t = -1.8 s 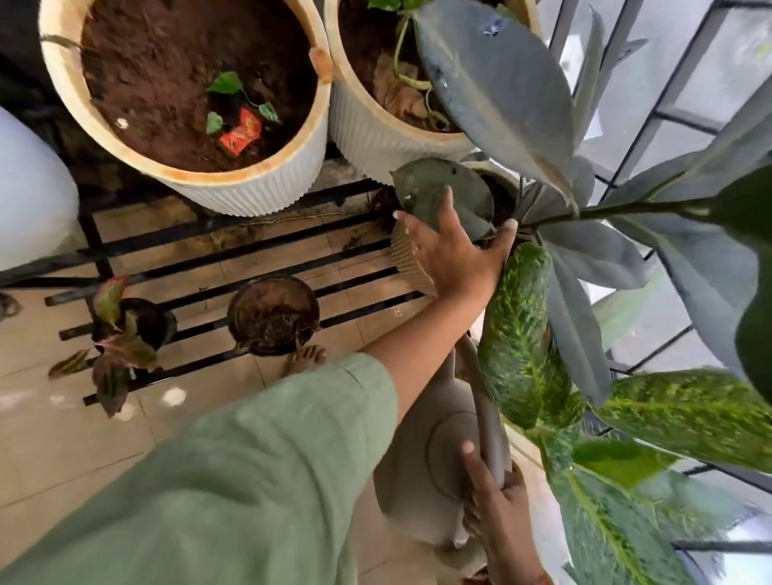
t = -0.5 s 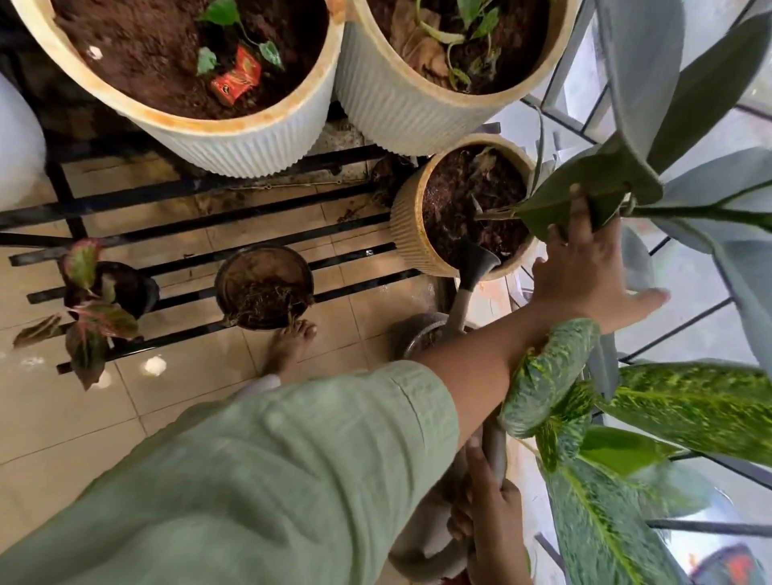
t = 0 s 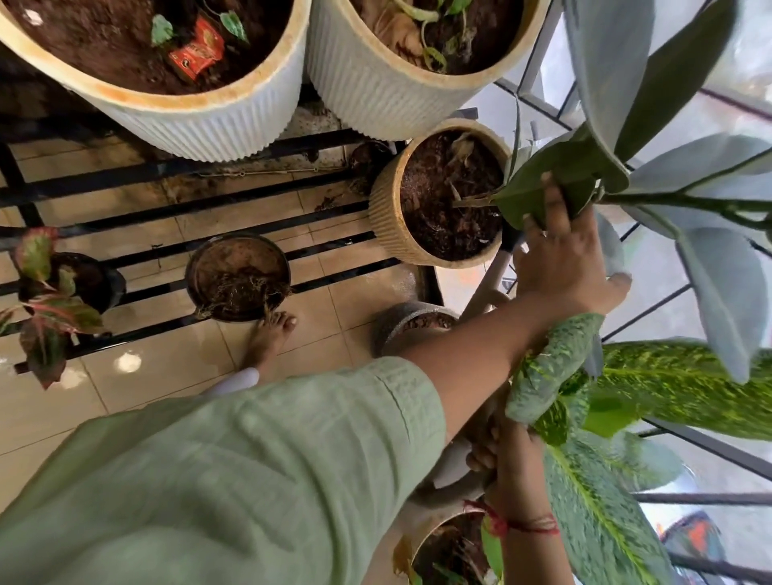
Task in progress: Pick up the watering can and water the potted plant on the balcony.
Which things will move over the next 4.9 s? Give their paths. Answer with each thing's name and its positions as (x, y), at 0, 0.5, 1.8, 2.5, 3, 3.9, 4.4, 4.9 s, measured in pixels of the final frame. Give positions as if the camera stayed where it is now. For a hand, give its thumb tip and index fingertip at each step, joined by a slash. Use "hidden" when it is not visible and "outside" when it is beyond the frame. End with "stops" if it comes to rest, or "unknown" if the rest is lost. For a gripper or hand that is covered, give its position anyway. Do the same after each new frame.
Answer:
taupe watering can with black nozzle: hidden hidden (413, 466) outside (467, 471) (406, 341) (432, 236) (472, 189)

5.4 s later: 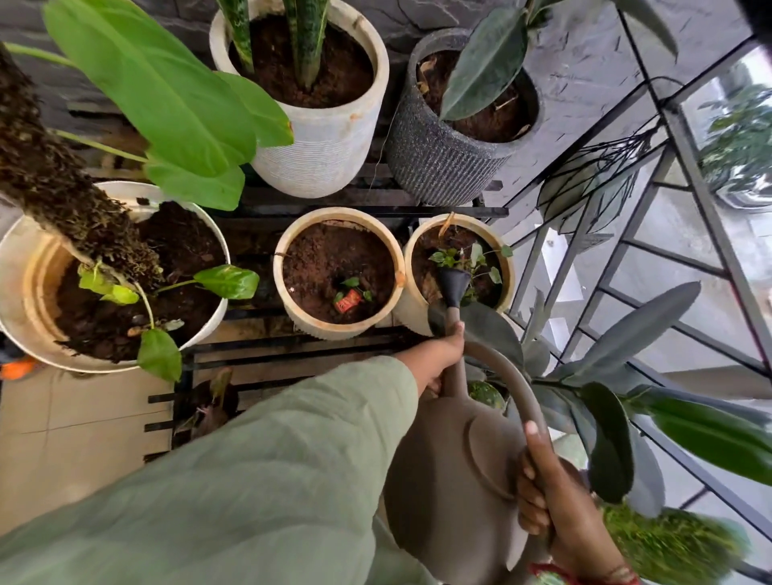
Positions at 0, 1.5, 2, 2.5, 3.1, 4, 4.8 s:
taupe watering can with black nozzle: (458, 468) (501, 420) (496, 430) (489, 442) outside outside (563, 309)
left hand: (470, 320)/(438, 363) (465, 279)/(468, 262) (440, 294)/(450, 266) (403, 333)/(407, 297) (465, 376)/(458, 383) (751, 185)/(644, 265) unknown
right hand: (524, 418)/(533, 476) (411, 410)/(402, 463) unknown

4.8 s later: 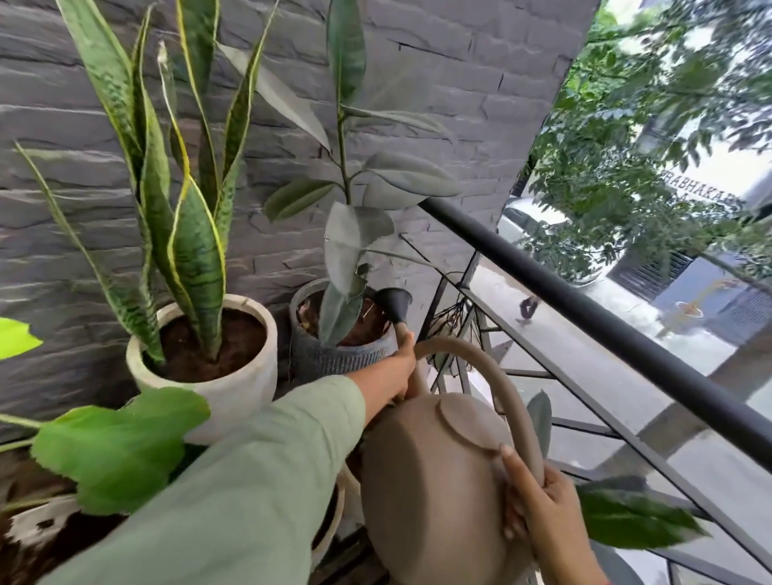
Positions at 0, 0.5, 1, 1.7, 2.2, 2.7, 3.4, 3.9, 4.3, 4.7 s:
taupe watering can with black nozzle: (440, 470) (438, 452) (400, 441) (418, 432) (454, 424) (464, 418) (427, 476) (371, 546) (345, 523) (336, 507)
right hand: (502, 447)/(514, 490) (474, 412)/(487, 442) (432, 389)/(446, 416) (451, 365)/(470, 392) (490, 362)/(503, 392) (497, 369)/(503, 394) (481, 462)/(500, 498) (415, 540)/(441, 581) (382, 482)/(423, 526) (359, 444)/(398, 484)

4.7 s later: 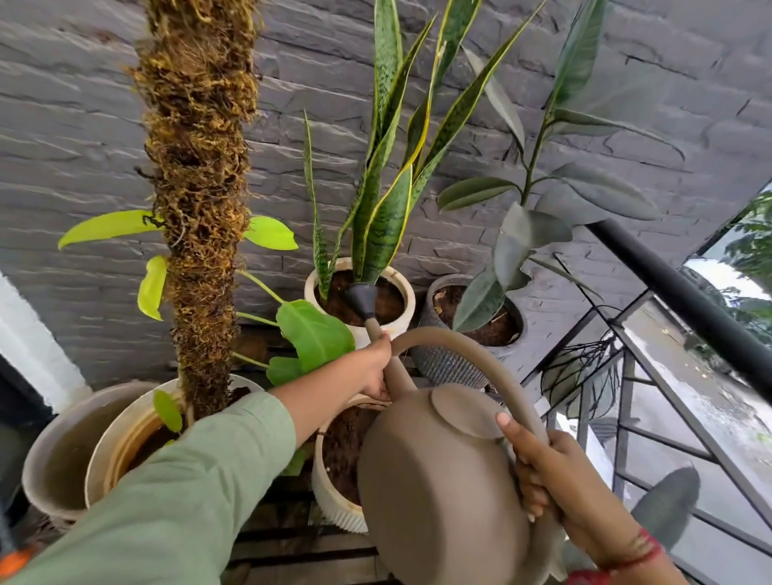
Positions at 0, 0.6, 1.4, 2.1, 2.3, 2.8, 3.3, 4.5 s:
taupe watering can with black nozzle: (444, 468) (445, 449) (499, 387) (504, 438) (492, 450) (446, 430) (469, 476) outside
left hand: (389, 331)/(398, 367) (386, 315)/(396, 355) (439, 287)/(440, 321) (442, 323)/(440, 356) (425, 326)/(430, 361) (386, 308)/(385, 345) (408, 335)/(410, 369) (383, 468)/(387, 505)
right hand: (496, 415)/(530, 463) (493, 391)/(529, 433) (542, 317)/(572, 342) (553, 368)/(589, 400) (546, 383)/(583, 416) (491, 364)/(524, 397) (530, 424)/(559, 464) outside

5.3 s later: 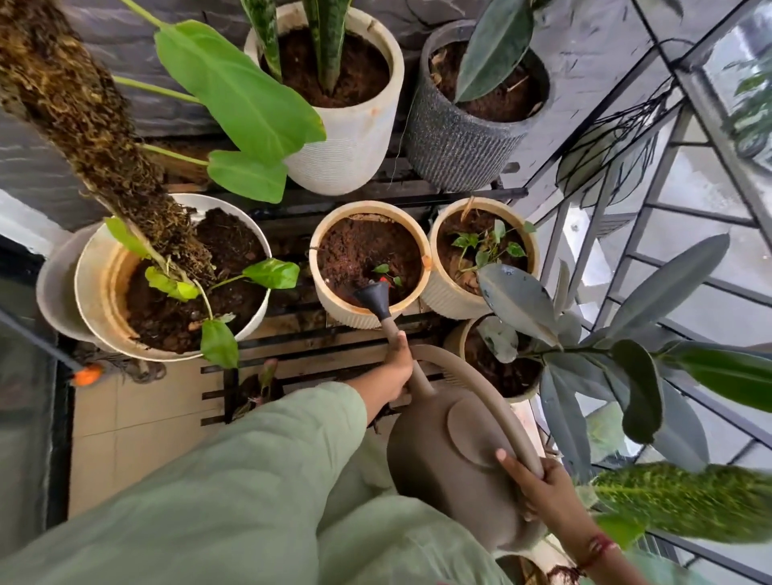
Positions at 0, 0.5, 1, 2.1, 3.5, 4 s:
taupe watering can with black nozzle: (458, 452) (478, 440) (450, 367) (489, 459) (363, 500) (257, 480)
left hand: (401, 329)/(404, 357) (438, 302)/(432, 335) (402, 246)/(403, 281) (444, 318)/(439, 348) (283, 348)/(301, 358) (187, 340)/(235, 361)
right hand: (494, 457)/(525, 486) (521, 430)/(549, 467) (486, 347)/(515, 383) (535, 478)/(570, 518) (398, 538)/outside (210, 519)/(272, 513)

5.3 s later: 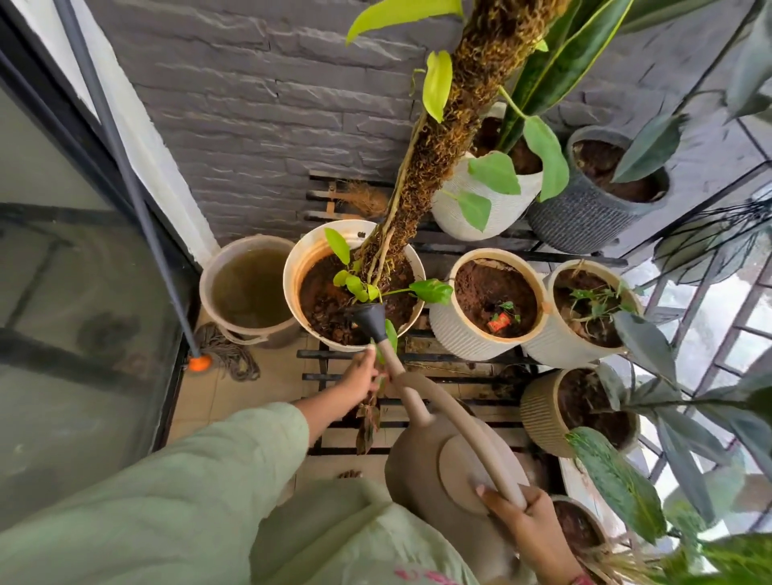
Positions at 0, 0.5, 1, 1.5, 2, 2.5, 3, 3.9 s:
taupe watering can with black nozzle: (456, 476) (468, 448) (480, 420) (492, 392) (496, 441) (478, 448) (494, 424) (499, 512)

